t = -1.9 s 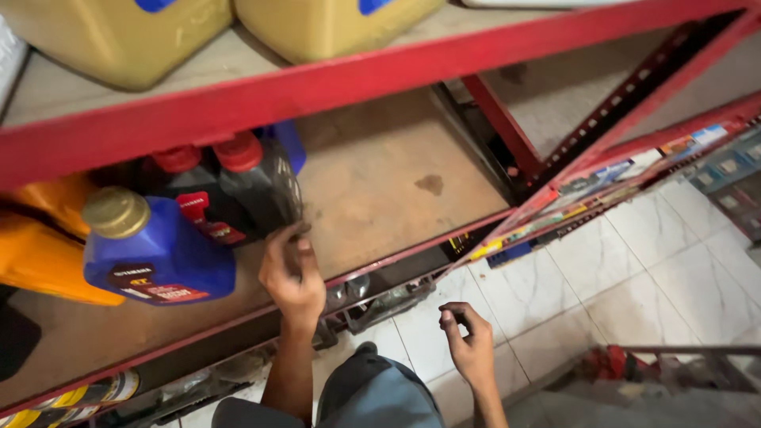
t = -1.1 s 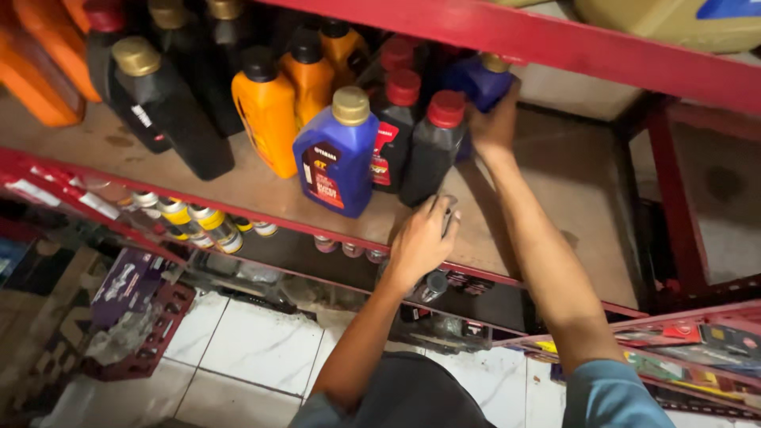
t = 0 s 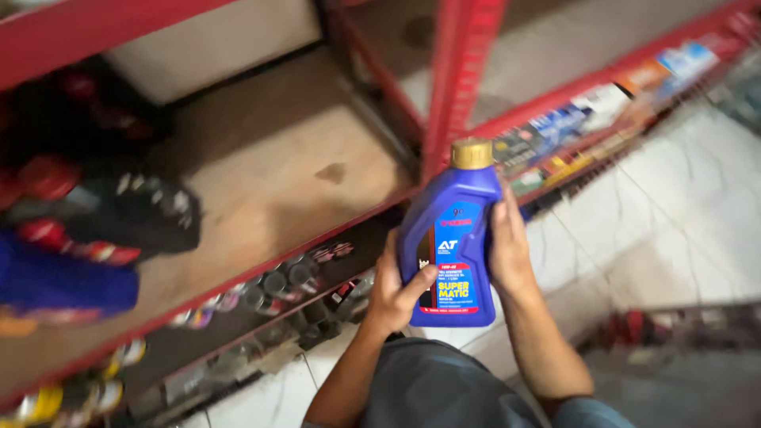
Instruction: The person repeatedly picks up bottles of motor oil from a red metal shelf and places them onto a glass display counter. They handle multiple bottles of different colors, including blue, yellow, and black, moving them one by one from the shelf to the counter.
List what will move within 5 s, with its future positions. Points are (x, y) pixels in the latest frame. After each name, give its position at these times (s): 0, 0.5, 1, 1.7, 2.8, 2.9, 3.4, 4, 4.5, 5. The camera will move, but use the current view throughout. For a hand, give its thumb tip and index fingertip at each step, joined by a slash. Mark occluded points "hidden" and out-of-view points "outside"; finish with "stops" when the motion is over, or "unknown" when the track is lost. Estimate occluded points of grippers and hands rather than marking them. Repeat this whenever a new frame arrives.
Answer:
blue Super Matic oil bottle with gold cap: (452, 244) (573, 387) outside outside outside outside outside stops
blue Super Sport oil bottle with red label and gold cap: (62, 279) (62, 279) (62, 279) (62, 279) (62, 279) (62, 279) (62, 279) (62, 279) (62, 279) (169, 258)
left hand: (434, 269)/(418, 228) (560, 370)/(558, 353) outside outside outside outside outside outside/(399, 397) (149, 334)/(87, 333) (159, 299)/(130, 283)
right hand: (501, 207)/(491, 178) (592, 387)/(589, 367) outside outside outside outside outside (481, 411)/(492, 406) (282, 328)/(284, 305) (183, 297)/(193, 239)

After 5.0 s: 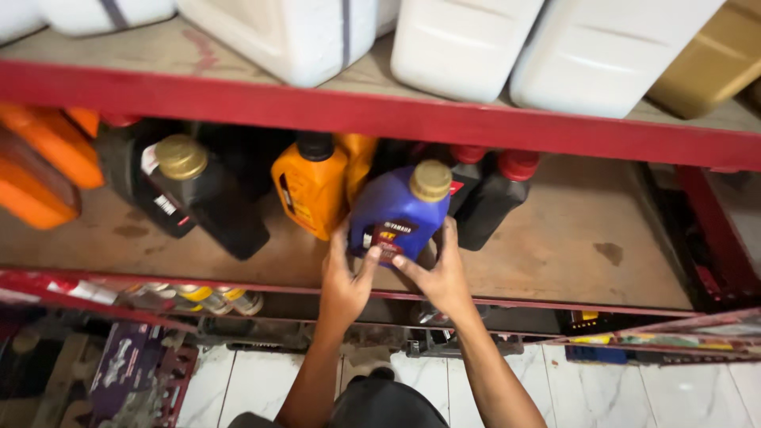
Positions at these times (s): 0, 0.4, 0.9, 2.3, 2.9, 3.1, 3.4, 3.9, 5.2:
blue Super Sport oil bottle with red label and gold cap: (398, 216) (486, 274) outside outside outside outside outside stops
left hand: (375, 248)/(354, 219) (446, 282)/(426, 243) outside outside outside outside outside outside (518, 396)/(524, 391)
right hand: (394, 257)/(426, 211) (452, 301)/(468, 273) outside outside outside outside outside outside outside

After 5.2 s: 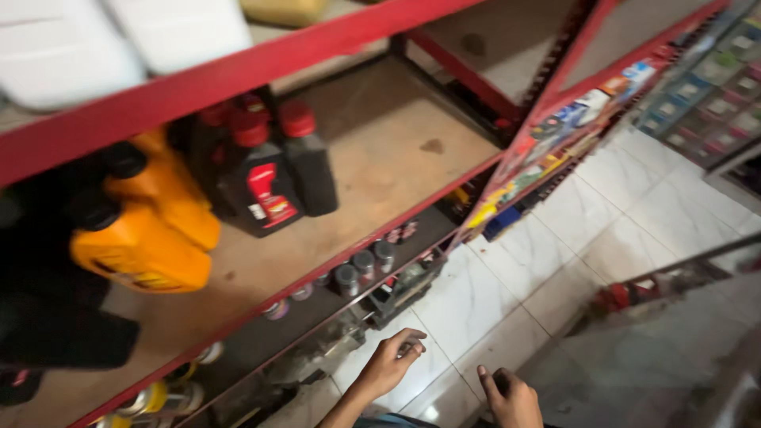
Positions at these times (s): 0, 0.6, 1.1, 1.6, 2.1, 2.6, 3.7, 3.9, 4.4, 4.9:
black oil bottle with red cap: (309, 163) (309, 163) (309, 163) (278, 156) (316, 144) (410, 188) outside outside outside outside
left hand: (421, 347)/(426, 338) (324, 240)/(314, 227) (317, 210)/(276, 186) (311, 208)/(264, 192) (340, 208)/(297, 195) (405, 244)/(387, 202) outside outside outside outside
right hand: (482, 369)/(496, 385) (383, 224)/(391, 229) (275, 117)/(267, 137) (291, 161)/(271, 156) (327, 142)/(311, 133) (440, 177)/(417, 163) outside outside outside outside

